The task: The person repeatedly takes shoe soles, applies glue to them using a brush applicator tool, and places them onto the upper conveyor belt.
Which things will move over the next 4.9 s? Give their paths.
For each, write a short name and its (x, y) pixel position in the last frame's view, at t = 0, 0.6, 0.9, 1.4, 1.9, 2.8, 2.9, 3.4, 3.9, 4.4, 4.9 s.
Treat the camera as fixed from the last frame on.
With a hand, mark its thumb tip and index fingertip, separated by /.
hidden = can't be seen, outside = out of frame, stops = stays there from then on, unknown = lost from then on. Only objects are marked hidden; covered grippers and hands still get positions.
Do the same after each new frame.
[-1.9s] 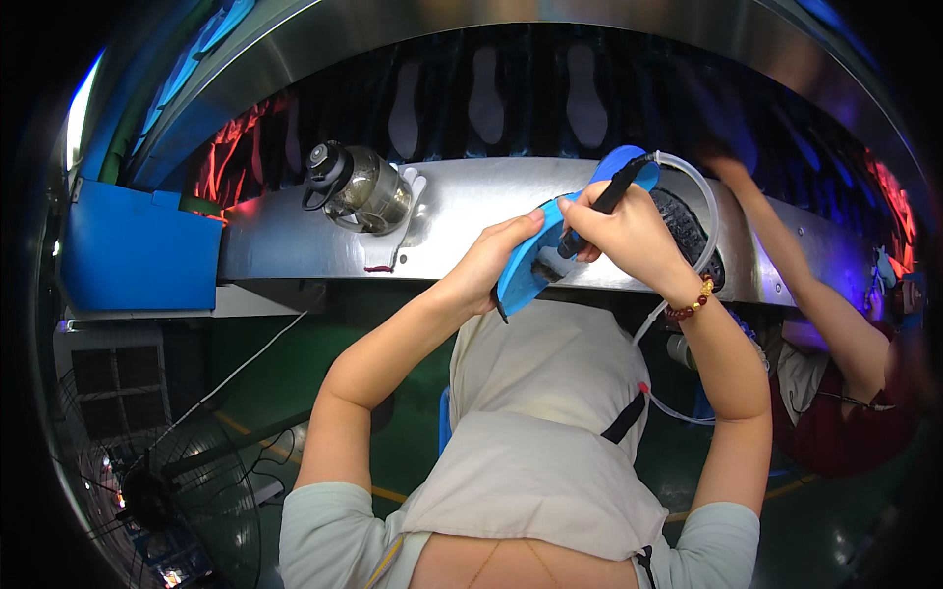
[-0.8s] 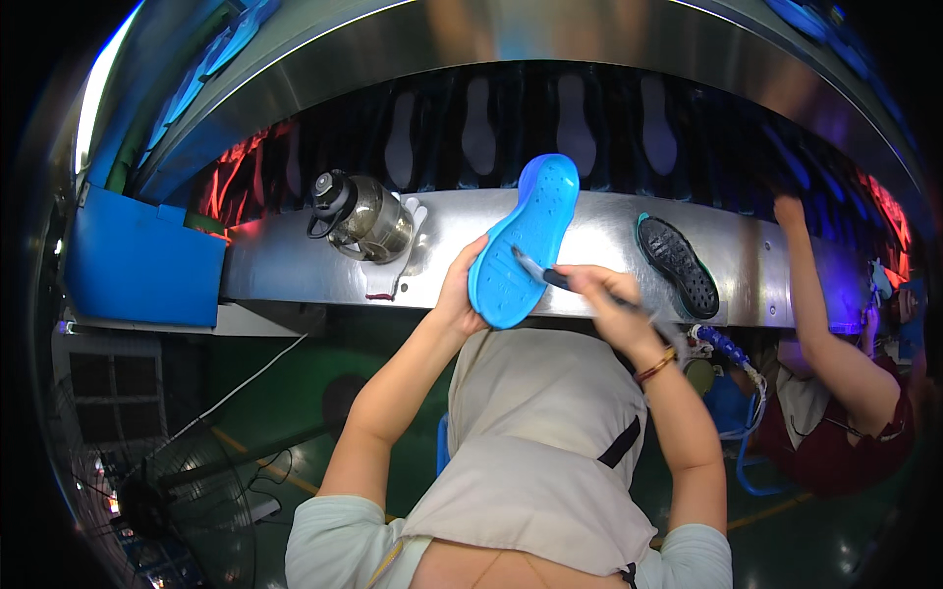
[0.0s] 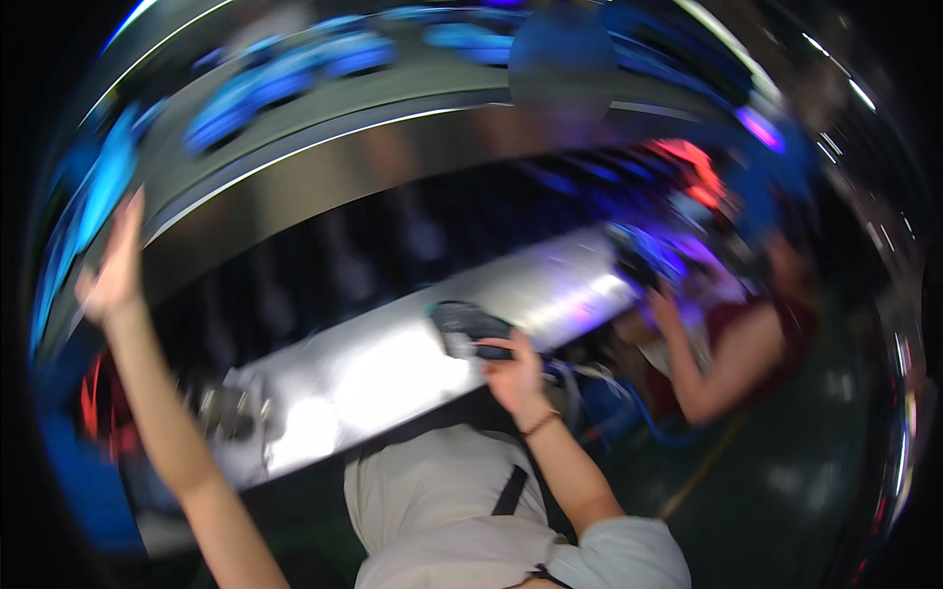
black glue brush with tube: (483, 350) (454, 358) (480, 378) (462, 366) (484, 339) (492, 354) (489, 357) (451, 380) (411, 336) (383, 419) (393, 405)
blue shoe sole: (224, 115) (232, 98) (235, 90) (273, 81) (223, 187) (369, 430) (383, 419) (376, 433) (398, 401) (360, 402) (382, 407)
left hand: (82, 256)/(113, 204) (201, 112)/(192, 89) (257, 117)/(257, 90) (283, 93)/(274, 85) (214, 297)/(230, 267) (361, 443)/(381, 421) (376, 427)/(394, 409) (323, 433)/(376, 411) (337, 400)/(399, 370) (315, 410)/(359, 378) (320, 407)/(376, 374)
right hand: (519, 330)/(488, 341) (493, 336)/(459, 352) (517, 357)/(485, 370) (498, 343)/(468, 356) (488, 345)/(480, 334) (494, 352)/(489, 340) (494, 358)/(490, 345) (458, 379)/(449, 368) (416, 334)/(405, 326) (376, 423)/(369, 412) (379, 423)/(367, 412)

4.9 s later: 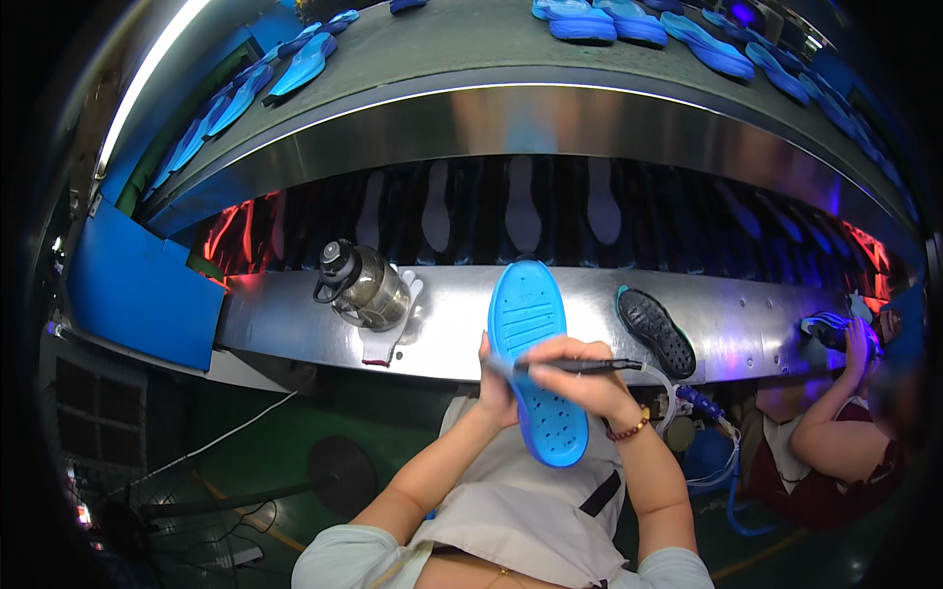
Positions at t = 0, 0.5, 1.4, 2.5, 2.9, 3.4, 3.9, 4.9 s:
black glue brush with tube: (560, 365) (579, 331) (590, 403) (592, 423) (611, 394) (632, 381) (586, 352) (579, 414)
blue shoe sole: (536, 361) (541, 353) (467, 298) (583, 321) (564, 358) (539, 340) (522, 337) (484, 310)
left hand: (479, 333)/(548, 328) (484, 321)/(557, 321) (396, 314)/(489, 267) (516, 324)/(556, 322) (528, 332)/(556, 354) (465, 317)/(506, 327) (466, 300)/(541, 296) (408, 286)/(494, 263)
right hand: (538, 376)/(531, 360) (577, 342)/(569, 325) (581, 415)/(572, 399) (588, 437)/(577, 424) (607, 407)/(595, 391) (625, 394)/(616, 379) (579, 358)/(575, 345) (570, 424)/(559, 407)

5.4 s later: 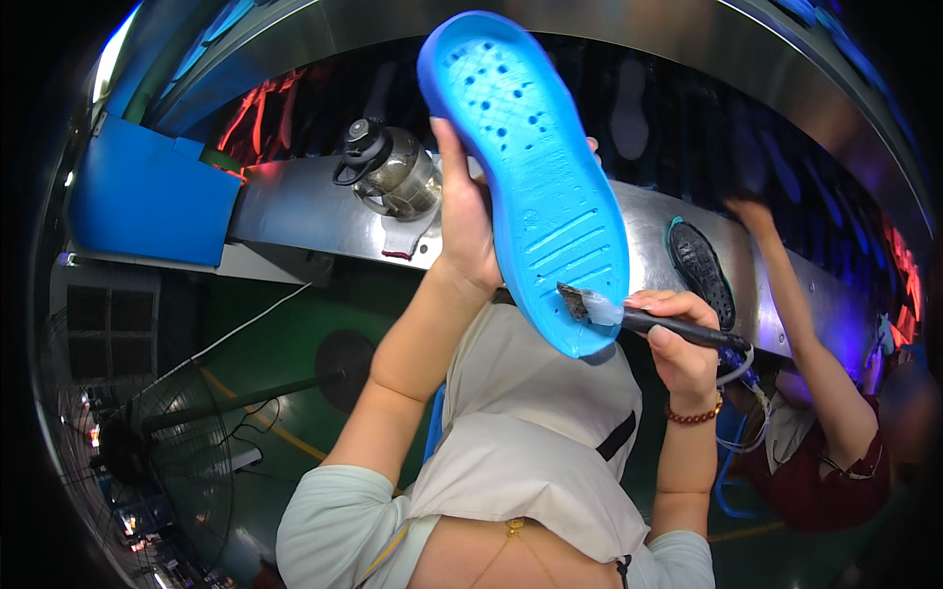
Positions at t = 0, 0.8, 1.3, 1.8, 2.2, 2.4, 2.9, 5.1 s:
black glue brush with tube: (645, 321) (620, 366) (634, 355) (651, 275) (672, 287) (684, 294) (680, 301) (637, 299)
blue shoe sole: (530, 184) (588, 156) (606, 285) (604, 239) (590, 227) (498, 37) outside hidden
blue shoe sole: hidden hidden hidden outside outside outside outside (589, 272)
left hand: (434, 130)/(562, 120) (500, 160)/(571, 152) (592, 239)/(605, 265) (553, 205)/(593, 230) (540, 205)/(579, 214) (357, 59)/(450, 40) outside (516, 223)/(610, 235)
right hand: (644, 342)/(640, 318) (611, 379)/(599, 363) (632, 360)/(613, 348) (646, 290)/(633, 267) (649, 272)/(643, 263) (699, 294)/(687, 282) (691, 302)/(683, 291) (630, 310)/(624, 288)

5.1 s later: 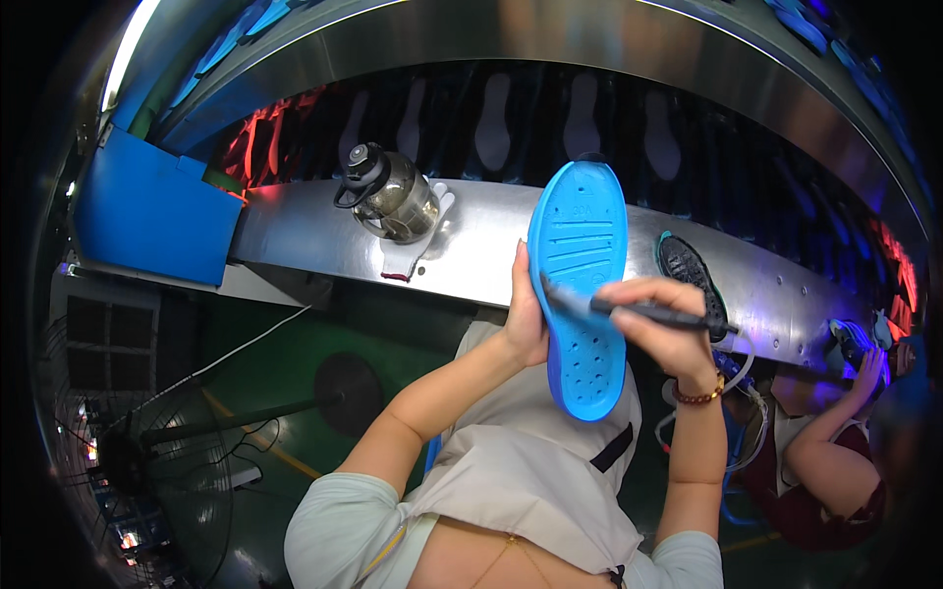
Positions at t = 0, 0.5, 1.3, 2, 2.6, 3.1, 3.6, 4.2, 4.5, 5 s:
black glue brush with tube: (626, 309) (637, 320) (622, 352) (660, 363) (669, 311) (618, 305) (599, 356) (622, 322) (611, 332) (600, 354)
blue shoe sole: (581, 287) (527, 229) (601, 199) (586, 308) (565, 289) (557, 290) (536, 256) (555, 188) (588, 238) (583, 210)
left hand: (508, 241)/(599, 250) (442, 225)/(552, 198) (522, 238)/(576, 220) (558, 271)/(581, 299) (490, 239)/(529, 261) (509, 231)/(586, 246) (471, 208)/(562, 205) (461, 204)/(544, 178) (502, 229)/(566, 211) (514, 232)/(554, 219)
right hand: (620, 320)/(613, 300) (626, 336)/(623, 317) (620, 363)/(615, 341) (651, 371)/(637, 357) (662, 334)/(657, 313) (609, 311)/(607, 295) (589, 358)/(584, 341) (629, 345)/(625, 325) (616, 341)/(614, 320) (597, 356)/(597, 336)

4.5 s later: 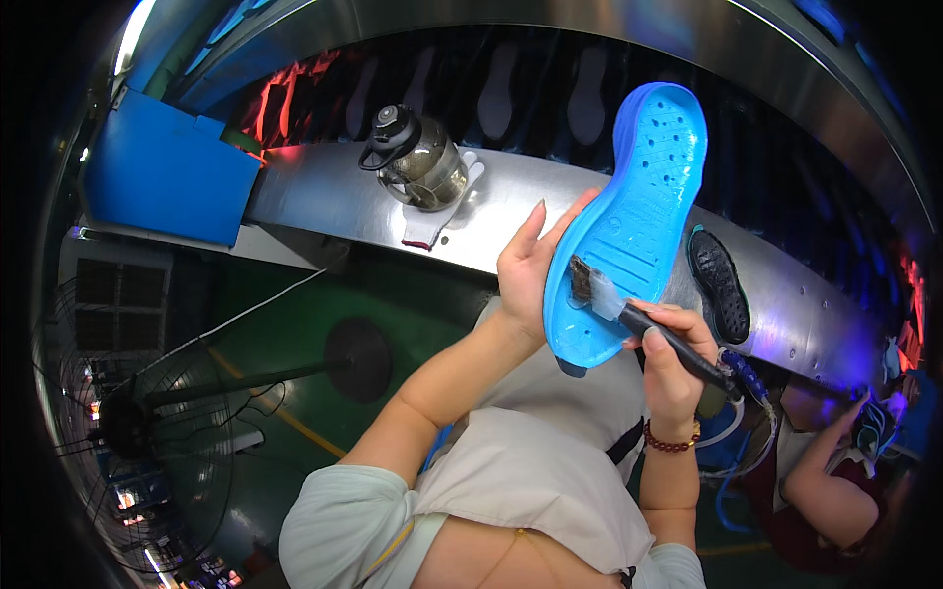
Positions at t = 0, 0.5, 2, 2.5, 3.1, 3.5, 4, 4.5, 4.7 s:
black glue brush with tube: (645, 324) (631, 346) (687, 346) (713, 254) (628, 297) (668, 312) (671, 310) (689, 334) (695, 315)
blue shoe sole: (628, 224) (626, 194) (615, 293) (630, 258) (561, 201) (562, 200) outside outside outside
left hand: (542, 205)/(608, 193) (554, 208)/(596, 200) (613, 249)/(619, 269) (592, 216)/(628, 238) (553, 194)/(557, 183) (532, 192)/(548, 179) outside outside outside
right hand: (650, 335)/(650, 312) (628, 347)/(631, 328) (678, 354)/(667, 336) (703, 253)/(706, 239) (619, 309)/(590, 281) (658, 306)/(653, 279) (669, 303)/(674, 276) (685, 320)/(694, 293) (692, 311)/(707, 274)

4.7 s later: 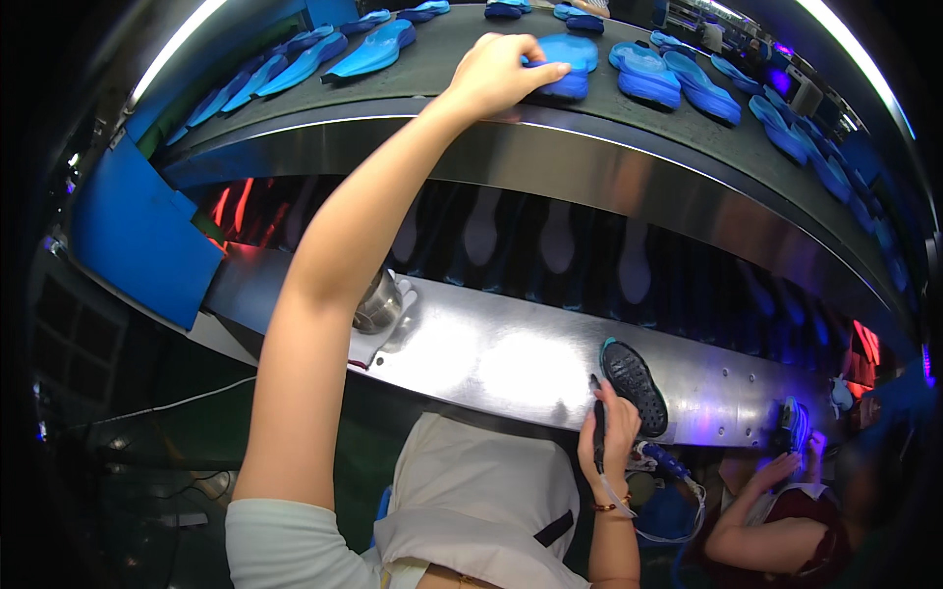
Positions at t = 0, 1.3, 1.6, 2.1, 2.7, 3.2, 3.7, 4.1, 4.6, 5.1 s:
black glue brush with tube: (598, 421) (552, 396) (562, 378) (516, 438) (546, 401) (540, 456) (539, 447) (536, 435) (549, 482) (570, 470)
blue shoe sole: (560, 66) (494, 397) (512, 414) (482, 380) (499, 385) (443, 339) (445, 326) (515, 317) (548, 401) (513, 416)
left hand: (560, 73)/(537, 65) (437, 356)/(514, 365) (462, 371)/(536, 382) (438, 355)/(502, 357) (436, 348)/(515, 348) (382, 330)/(472, 310) (374, 317)/(467, 295) (436, 357)/(508, 340) (497, 383)/(530, 393) (482, 386)/(507, 401)
right hand: (596, 417)/(607, 385) (554, 404)/(555, 382) (560, 378)/(556, 366) (508, 437)/(508, 424) (536, 419)/(531, 402) (536, 456)/(528, 438) (539, 454)/(534, 437) (543, 442)/(539, 423) (541, 491)/(529, 476) (562, 472)/(552, 460)

